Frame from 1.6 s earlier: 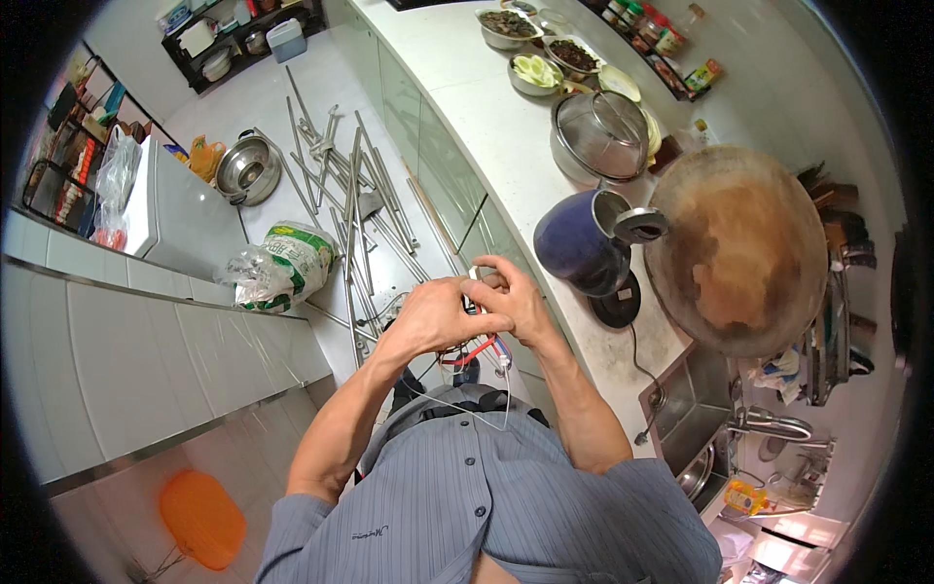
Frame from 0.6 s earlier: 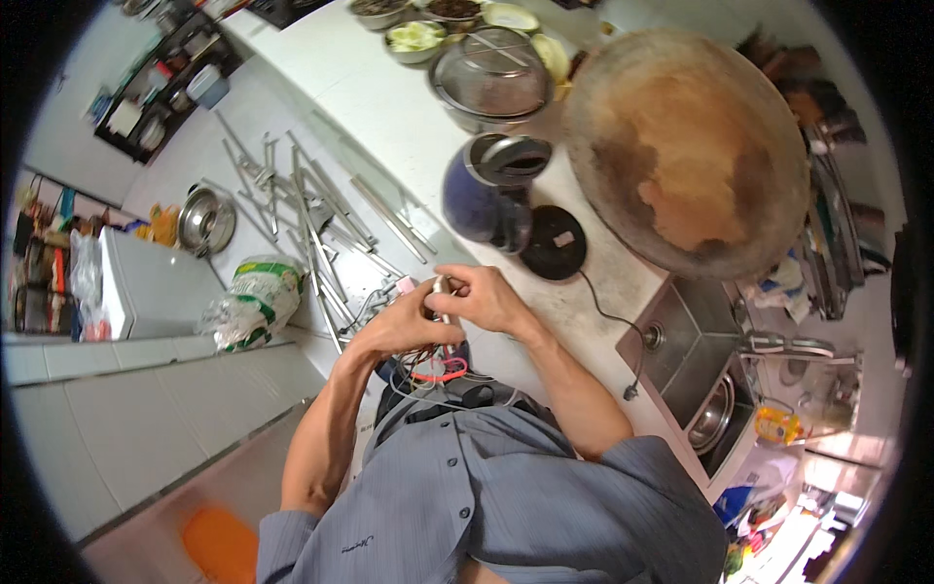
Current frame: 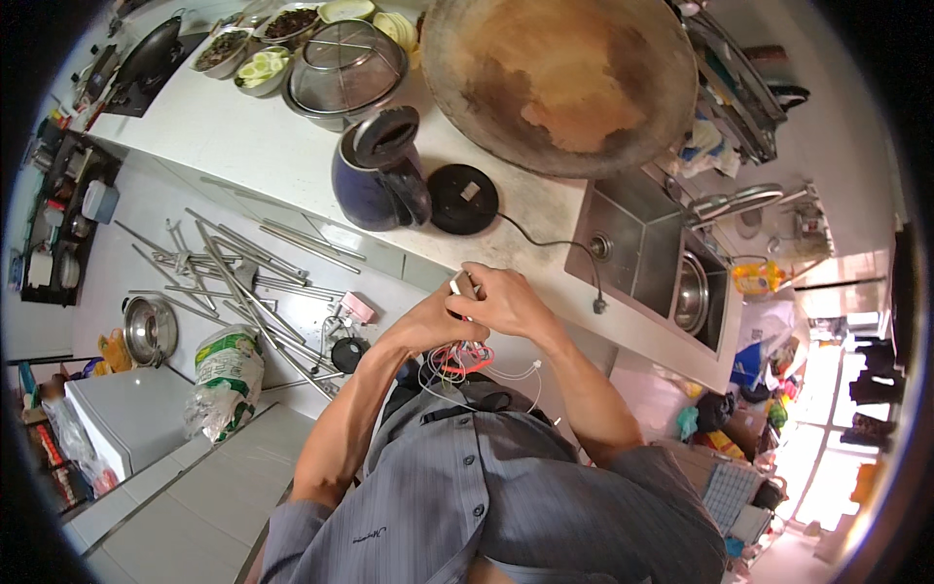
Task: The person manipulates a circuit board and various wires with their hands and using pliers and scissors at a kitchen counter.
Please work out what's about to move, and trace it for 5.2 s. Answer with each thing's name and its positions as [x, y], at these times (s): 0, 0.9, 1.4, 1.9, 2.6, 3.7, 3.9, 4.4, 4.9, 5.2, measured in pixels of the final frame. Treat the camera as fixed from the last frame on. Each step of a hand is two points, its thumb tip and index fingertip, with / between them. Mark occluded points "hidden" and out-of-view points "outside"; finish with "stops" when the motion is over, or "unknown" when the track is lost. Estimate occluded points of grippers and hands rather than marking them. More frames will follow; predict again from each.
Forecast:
circuit board with wires and white panel: [463, 304] [558, 307] [567, 311] [560, 291] [540, 283] [535, 283] [533, 280] [541, 291] [551, 303] [541, 300]
left hand: [485, 337]/[486, 302] [571, 338]/[568, 323] [579, 337]/[570, 300] [579, 328]/[564, 276] [564, 306]/[530, 279] [552, 311]/[519, 280] [542, 304]/[521, 266] [533, 311]/[540, 289] [530, 322]/[539, 312] [534, 323]/[536, 313]
right hand: [455, 299]/[473, 284] [550, 299]/[555, 271] [574, 300]/[566, 266] [570, 303]/[563, 269] [548, 275]/[549, 273] [544, 290]/[540, 280] [547, 287]/[543, 279] [570, 299]/[560, 291] [584, 305]/[566, 300] [569, 303]/[555, 294]

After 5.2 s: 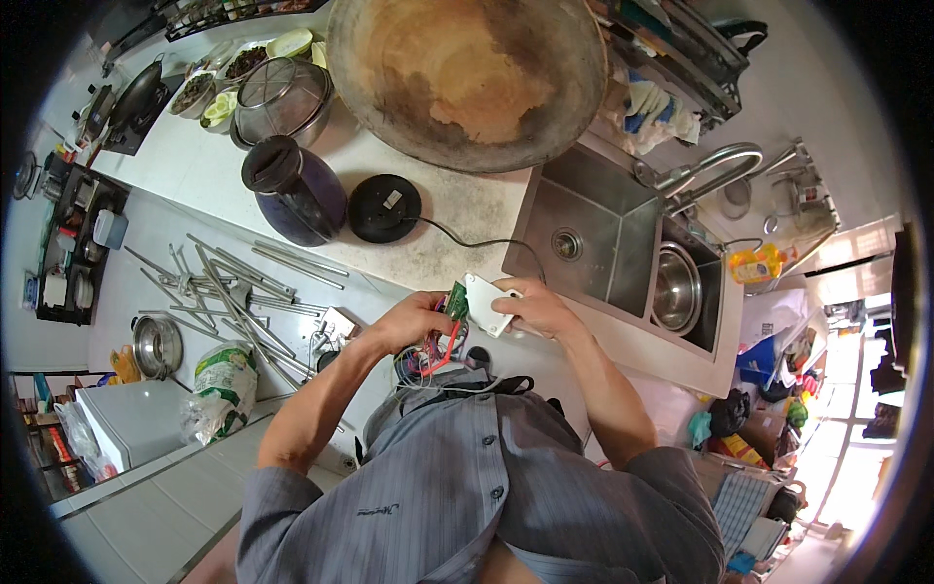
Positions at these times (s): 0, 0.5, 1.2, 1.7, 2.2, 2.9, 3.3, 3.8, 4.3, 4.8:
circuit board with wires and white panel: [464, 304] [474, 296] [487, 286] [492, 289] [493, 281] [480, 277] [486, 272] [492, 271] [489, 271] [484, 277]
left hand: [452, 328]/[461, 318] [469, 319]/[465, 284] [472, 325]/[483, 297] [471, 337]/[489, 308] [472, 337]/[491, 301] [475, 338]/[488, 297] [470, 332]/[484, 296] [471, 326]/[477, 293] [482, 317]/[451, 250] [484, 315]/[449, 249]
right hand: [497, 305]/[486, 297] [490, 279]/[495, 272] [519, 281]/[514, 260] [524, 296]/[515, 272] [520, 286]/[510, 268] [508, 273]/[495, 255] [511, 271]/[505, 250] [520, 273]/[519, 257] [523, 260]/[520, 245] [517, 269]/[510, 251]

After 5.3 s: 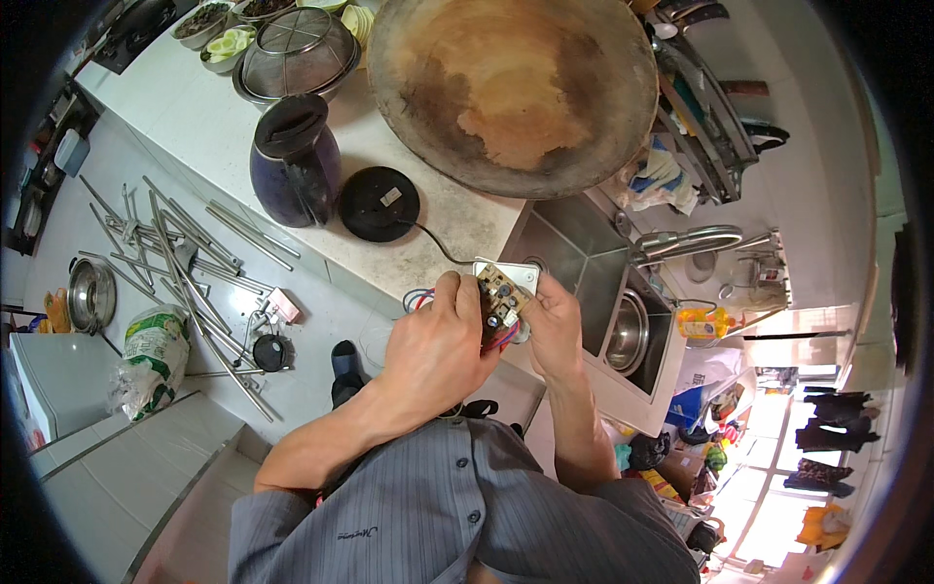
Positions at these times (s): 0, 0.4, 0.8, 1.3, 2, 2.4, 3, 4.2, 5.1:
circuit board with wires and white panel: [499, 299] [495, 294] [498, 292] [497, 294] [477, 280] [454, 273] [473, 269] [592, 385] hidden
left hand: [493, 343]/[465, 281] [487, 338]/[465, 276] [489, 335]/[470, 271] [484, 333]/[473, 273] [467, 309]/[449, 268] [436, 287]/[432, 262] [444, 303]/[450, 257] [619, 437]/[610, 462] [657, 466]/[652, 461]
right hand: [511, 292]/[501, 277] [507, 288]/[494, 272] [516, 284]/[503, 271] [518, 285]/[506, 278] [518, 274]/[523, 254] [482, 349]/[485, 329] [476, 365]/[481, 359] [594, 455]/[616, 442] [620, 504]/[622, 504]

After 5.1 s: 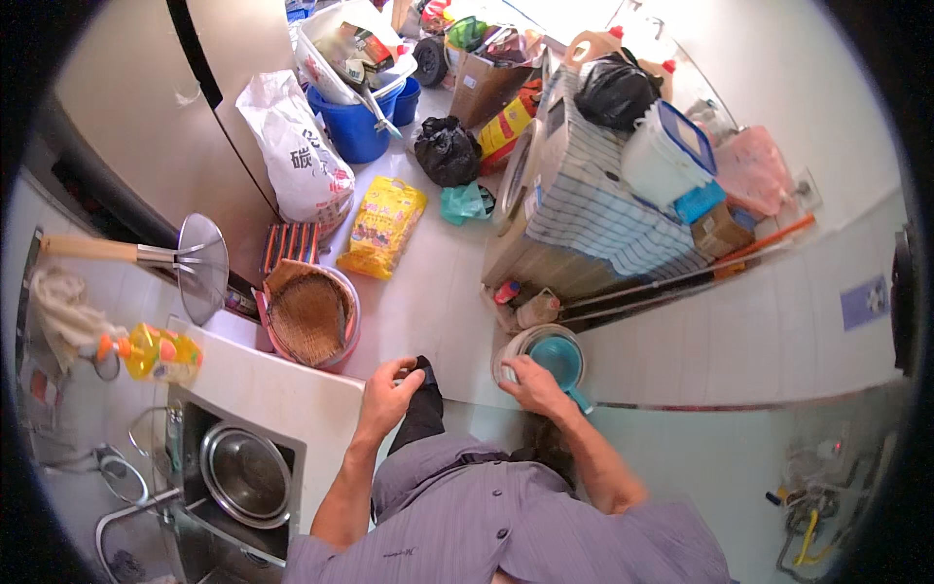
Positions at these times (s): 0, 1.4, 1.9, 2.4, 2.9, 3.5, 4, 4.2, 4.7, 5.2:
yellow and red bag: [506, 128] [506, 128] [506, 128] [506, 128] [506, 128] [506, 128] [504, 127] [504, 135] [479, 131] [456, 106]
left hand: [419, 377]/[413, 366] [427, 194]/[422, 188] [415, 148]/[412, 146] [405, 141]/[404, 139] [407, 124]/[403, 125] [442, 96]/[436, 101] [446, 109]/[442, 114] [445, 107]/[441, 113] [444, 109]/[438, 117] [437, 95]/[420, 109]
right hand: [505, 386]/[507, 364] [465, 203]/[464, 198] [461, 165]/[463, 164] [448, 143]/[451, 144] [450, 121]/[452, 121] [467, 131]/[467, 137] [510, 131]/[520, 135] [499, 137]/[499, 142] [473, 134]/[474, 137] [463, 108]/[466, 110]

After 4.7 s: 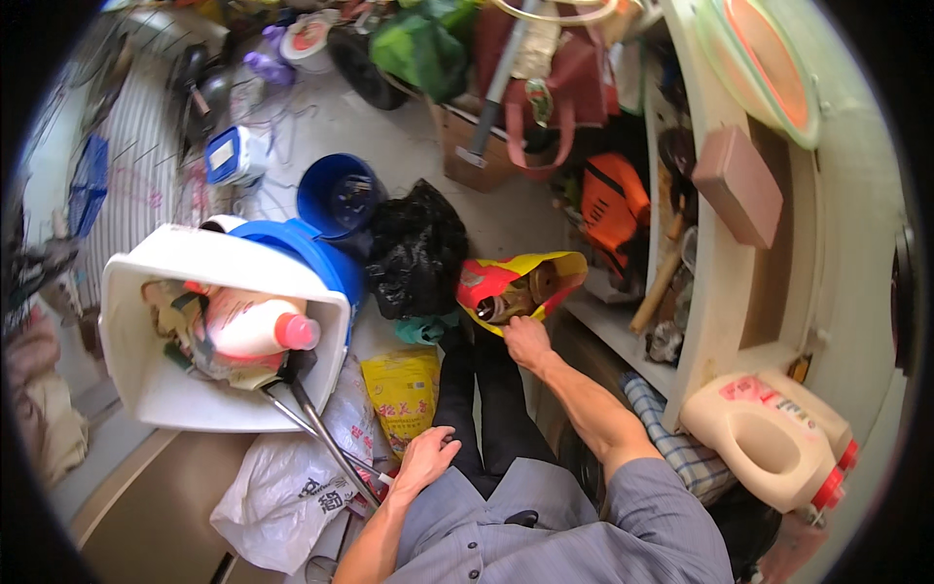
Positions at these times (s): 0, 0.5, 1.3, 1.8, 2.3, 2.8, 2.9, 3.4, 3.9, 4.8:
yellow and red bag: [518, 289] [467, 328] [390, 375] [379, 357] stops
orange tool bag: [613, 201] [613, 201] [613, 201] [613, 201] [613, 201] [607, 201] [610, 207] [563, 261] [516, 296] [535, 233]
left hand: [458, 443]/[450, 428] [432, 394]/[409, 389] [364, 427]/[369, 423] [362, 390]/[361, 395] [401, 387]/[395, 379] [439, 382]/[435, 375] [441, 378]/[439, 372] [469, 334]/[468, 334] [455, 346]/[452, 344] [478, 327]/[477, 327]
right hand: [510, 339]/[512, 337] [489, 397]/[495, 390] [406, 434]/[402, 425] [471, 382]/[466, 373] [561, 305]/[563, 300] [618, 201]/[627, 185] [612, 207]/[618, 198] [567, 288]/[568, 287] [539, 294]/[537, 295] [556, 190]/[565, 184]

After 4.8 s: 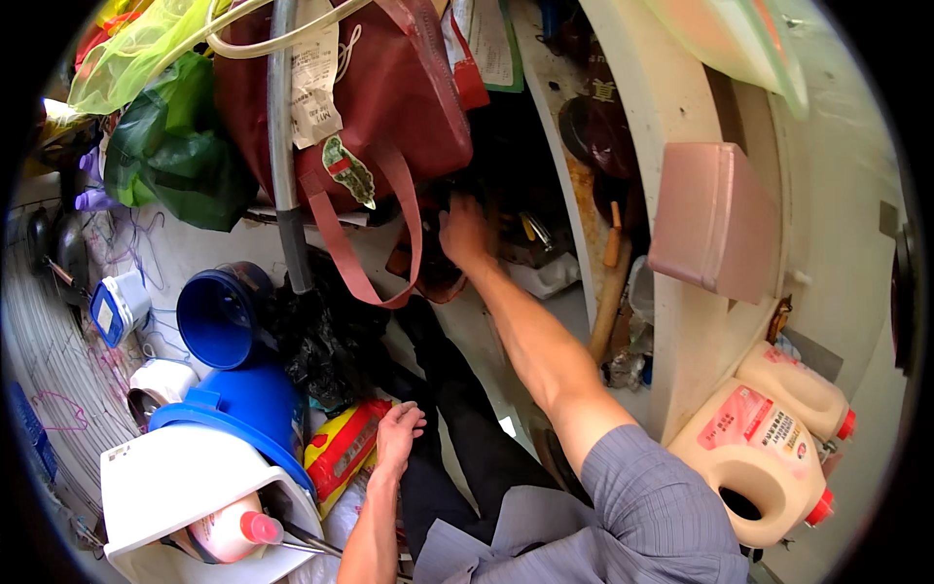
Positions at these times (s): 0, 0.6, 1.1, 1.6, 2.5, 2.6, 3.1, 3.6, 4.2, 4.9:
black-handled screwdriver: hidden hidden hidden hidden [369, 406] [369, 407] [389, 406] [414, 495] [566, 540] [576, 576]
red-handled pliers: hidden hidden hidden hidden hidden hidden [460, 407] [477, 510] [527, 519] [516, 559]
left hand: [415, 409]/[416, 401] [408, 412]/[410, 406] [406, 413]/[408, 407] [412, 409]/[414, 405] [387, 407]/[391, 407] [389, 410]/[391, 409] [405, 410]/[425, 399] [447, 495]/[445, 488] [559, 555]/[553, 546] [571, 581]/[566, 581]
right hand: [440, 212]/[448, 198] [490, 252]/[487, 241] [477, 238]/[478, 234] [482, 221]/[484, 216] [458, 196]/[458, 191] [470, 194]/[470, 190] [487, 435]/[477, 420] [484, 541]/[513, 521] [524, 528]/[520, 521] [514, 562]/[505, 560]

